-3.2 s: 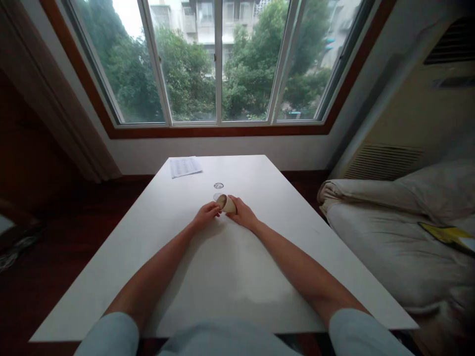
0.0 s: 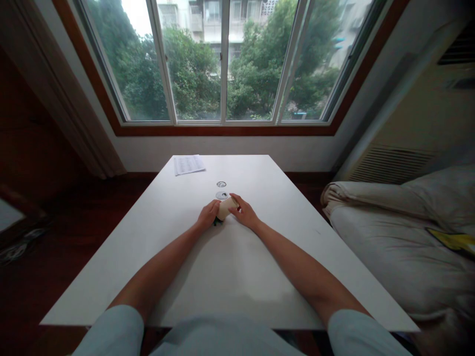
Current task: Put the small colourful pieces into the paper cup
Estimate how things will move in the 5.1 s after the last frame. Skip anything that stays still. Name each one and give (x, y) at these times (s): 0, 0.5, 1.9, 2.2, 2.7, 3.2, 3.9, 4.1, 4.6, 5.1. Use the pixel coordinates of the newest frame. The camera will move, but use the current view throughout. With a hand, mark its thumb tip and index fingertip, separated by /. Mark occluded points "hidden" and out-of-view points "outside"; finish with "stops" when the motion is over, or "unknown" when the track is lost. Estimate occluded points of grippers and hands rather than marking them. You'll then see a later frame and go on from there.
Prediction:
brown paper cup: (227, 208) (227, 209) (232, 203) (225, 200) (228, 199) (226, 194) (223, 189) (223, 188) (223, 193) (224, 196)
right hand: (230, 209)/(230, 195) (230, 209)/(228, 196) (237, 200)/(237, 192) (234, 204)/(234, 191) (227, 207)/(229, 194) unknown

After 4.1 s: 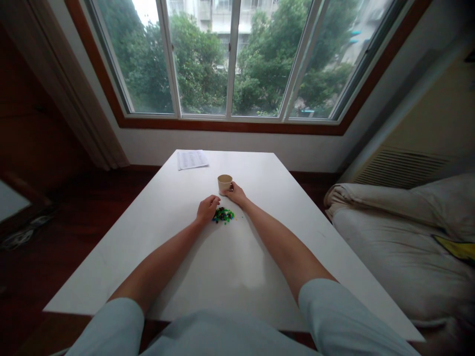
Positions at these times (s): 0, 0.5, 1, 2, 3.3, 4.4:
pile of small colourful pieces: (223, 215) (223, 215) (223, 215) (225, 214) (229, 214) (229, 203)
left hand: (218, 198)/(221, 201) (217, 199)/(220, 201) (217, 203)/(219, 203) (222, 208)/(225, 206) (237, 223)/(239, 211) (230, 207)/(230, 203)
right hand: (223, 192)/(227, 185) (224, 196)/(227, 187) (225, 200)/(228, 192) (226, 202)/(229, 190) (227, 191)/(232, 181) (239, 192)/(236, 191)

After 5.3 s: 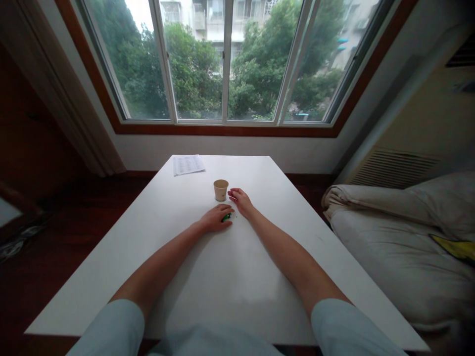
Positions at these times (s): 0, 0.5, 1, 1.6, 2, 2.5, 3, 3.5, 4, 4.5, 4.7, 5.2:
brown paper cup: (220, 190) (221, 190) (221, 191) (231, 195) stops
left hand: (231, 224)/(235, 211) (233, 226)/(239, 218) (232, 228)/(240, 224) (227, 216)/(230, 210) (224, 212)/(228, 210) (229, 221)/(231, 210) (232, 228)/(234, 214) (225, 219)/(228, 212) (212, 208)/(219, 206) (221, 222)/(224, 206) (222, 222)/(224, 206) (210, 206)/(213, 204)
right hand: (234, 191)/(232, 191) (220, 197)/(224, 184) (220, 198)/(222, 188) (229, 202)/(233, 193) (230, 202)/(233, 194) (236, 204)/(236, 198) (232, 218)/(234, 211) (226, 212)/(228, 213) (234, 212)/(229, 212) (231, 211)/(227, 209) (234, 211)/(230, 211) (235, 217)/(237, 220)

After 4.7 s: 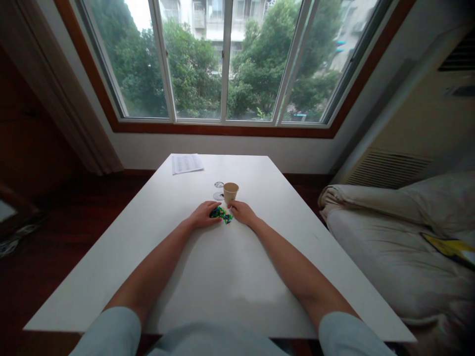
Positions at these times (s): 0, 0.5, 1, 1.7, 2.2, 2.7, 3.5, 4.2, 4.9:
left hand: (220, 220)/(223, 205) (209, 204)/(212, 203) (209, 204)/(213, 204) (209, 205)/(213, 205) (209, 208)/(214, 206) (210, 209)/(215, 208) (211, 208)/(212, 206) (209, 206)/(211, 205) (219, 205)/(218, 203)
right hand: (233, 209)/(228, 209) (233, 215)/(235, 218) (231, 209)/(232, 210) (231, 210)/(230, 211) (235, 211)/(231, 209) (230, 211)/(229, 212) (234, 203)/(229, 203) (233, 197)/(230, 189) (225, 206)/(223, 202)

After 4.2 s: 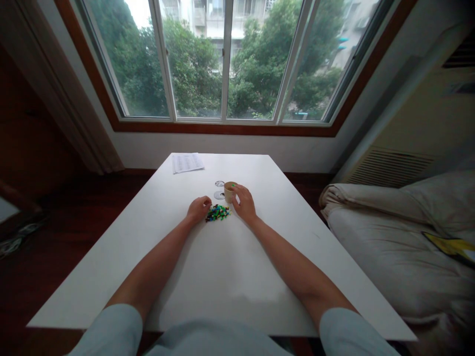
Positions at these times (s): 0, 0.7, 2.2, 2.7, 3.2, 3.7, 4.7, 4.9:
left hand: (209, 205)/(211, 204) (219, 204)/(219, 202) (207, 210)/(212, 209) (208, 211)/(212, 209) (208, 208)/(211, 207) (209, 207)/(212, 207) (216, 203)/(216, 204) (217, 202)/(216, 203)
right hand: (233, 196)/(230, 188) (226, 205)/(223, 201) (231, 196)/(228, 196) (221, 214)/(217, 213) (221, 213)/(218, 213) (218, 215)/(216, 213) (220, 204)/(218, 203) (220, 205)/(218, 202)

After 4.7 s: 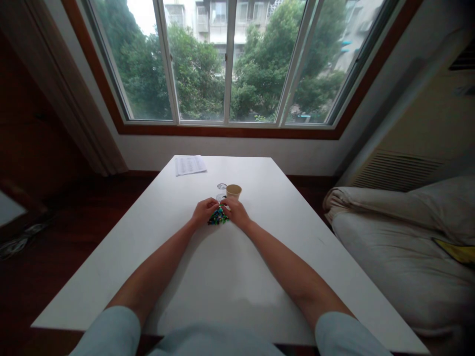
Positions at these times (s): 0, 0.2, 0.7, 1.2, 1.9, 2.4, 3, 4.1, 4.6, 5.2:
right hand: (222, 207)/(220, 206) (222, 207)/(220, 205) (222, 206)/(221, 205) (223, 206)/(222, 204) (222, 207)/(218, 204) (223, 206)/(218, 204) (235, 196)/(231, 190) (227, 202)/(224, 200) (222, 207)/(220, 204) (222, 207)/(222, 206)

